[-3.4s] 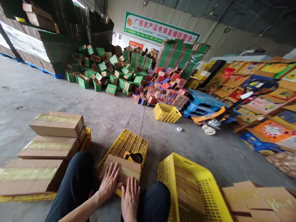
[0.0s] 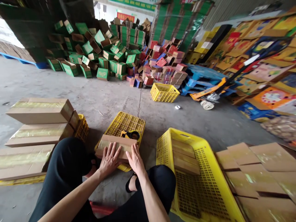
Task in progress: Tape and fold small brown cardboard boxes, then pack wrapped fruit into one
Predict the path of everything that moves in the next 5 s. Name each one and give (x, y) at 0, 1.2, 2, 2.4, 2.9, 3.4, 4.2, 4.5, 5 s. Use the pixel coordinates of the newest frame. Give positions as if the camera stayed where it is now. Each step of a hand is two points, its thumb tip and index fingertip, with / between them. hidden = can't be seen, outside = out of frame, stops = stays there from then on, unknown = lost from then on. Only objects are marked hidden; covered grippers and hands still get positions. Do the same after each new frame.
left hand: (120, 159)/(121, 146) (112, 161)/(113, 145) (98, 156)/(97, 143) (97, 154)/(96, 145) (98, 154)/(97, 143) (101, 157)/(96, 143) (118, 160)/(117, 145) (118, 161)/(120, 145) (122, 160)/(123, 146)
right hand: (127, 152)/(131, 144) (131, 151)/(130, 150) (108, 155)/(111, 146) (99, 153)/(96, 145) (97, 144)/(95, 138) (100, 153)/(98, 148) (126, 156)/(125, 148) (130, 151)/(129, 142) (132, 160)/(130, 152)

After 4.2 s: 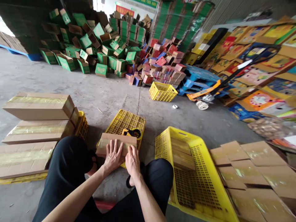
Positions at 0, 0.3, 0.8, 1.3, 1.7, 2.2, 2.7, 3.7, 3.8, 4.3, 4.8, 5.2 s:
small brown taped cardboard box: (117, 146) (116, 146) (117, 146) (117, 145) (119, 145) (118, 145) (124, 146) stops
left hand: (122, 157)/(120, 143) (122, 158)/(123, 143) (125, 157)/(126, 144) (128, 159)/(131, 146) (107, 158)/(110, 144) (101, 159)/(100, 145) (108, 159)/(112, 145) (103, 145)/(104, 147) (103, 146)/(104, 148) unknown
right hand: (129, 153)/(128, 146) (133, 148)/(132, 140) (136, 157)/(133, 150) (136, 154)/(133, 149) (135, 155)/(133, 149) (135, 154)/(133, 146) (133, 157)/(132, 149) (124, 154)/(122, 147) stops

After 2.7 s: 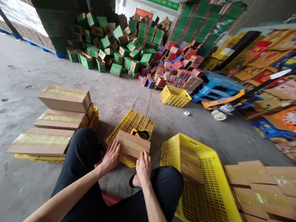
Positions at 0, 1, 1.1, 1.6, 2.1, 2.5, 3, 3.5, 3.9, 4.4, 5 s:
left hand: (117, 156)/(121, 143) (114, 142)/(114, 143) (113, 143)/(113, 144) unknown
right hand: (141, 158)/(140, 151) (132, 154)/(131, 146) (132, 154)/(131, 147) (132, 154)/(131, 147) (132, 154)/(131, 146) (132, 154)/(131, 146) (131, 152)/(130, 146) (124, 146)/(126, 140) (141, 151)/(143, 146) (145, 156)/(144, 148) (149, 163)/(146, 158)

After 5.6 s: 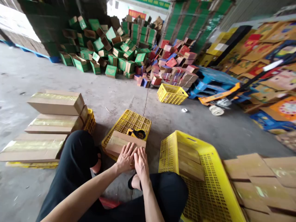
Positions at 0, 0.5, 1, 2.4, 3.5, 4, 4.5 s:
left hand: (135, 164)/(137, 148) (115, 155)/(115, 141) (111, 155)/(111, 140) (108, 153)/(109, 141) (130, 155)/(129, 143) (117, 151)/(114, 140) (119, 152)/(115, 140)
right hand: (136, 157)/(138, 149) (133, 155)/(138, 147) (120, 154)/(128, 146) (135, 151)/(136, 144) (138, 152)/(140, 145) (137, 151)/(140, 144) (130, 159)/(139, 151)

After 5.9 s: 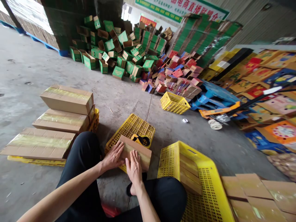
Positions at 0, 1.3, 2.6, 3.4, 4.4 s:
left hand: (123, 160)/(125, 145) (118, 144)/(121, 139) (126, 158)/(124, 143) (134, 166)/(138, 157) (144, 171)/(146, 161)
right hand: (127, 159)/(130, 151) (120, 150)/(120, 142) (135, 165)/(136, 157) (141, 167)/(141, 160) (146, 160)/(147, 152)

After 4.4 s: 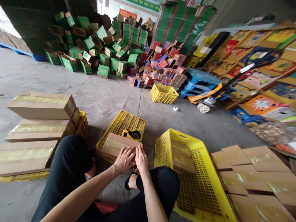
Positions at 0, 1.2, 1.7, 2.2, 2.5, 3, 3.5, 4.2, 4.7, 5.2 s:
left hand: (135, 163)/(137, 152) (112, 149)/(112, 139) (112, 149)/(111, 139) (106, 144)/(109, 136) (107, 146)/(110, 137) (112, 149)/(111, 139) (132, 167)/(133, 150) (130, 167)/(132, 150) (137, 162)/(139, 149) (121, 159)/(123, 145)
right hand: (137, 151)/(138, 144) (135, 158)/(137, 152) (122, 150)/(128, 144) (109, 146)/(107, 137) (111, 150)/(112, 141) (131, 154)/(135, 147) (132, 157)/(133, 150) (137, 153)/(138, 146) (136, 160)/(135, 152) (134, 160)/(136, 153)

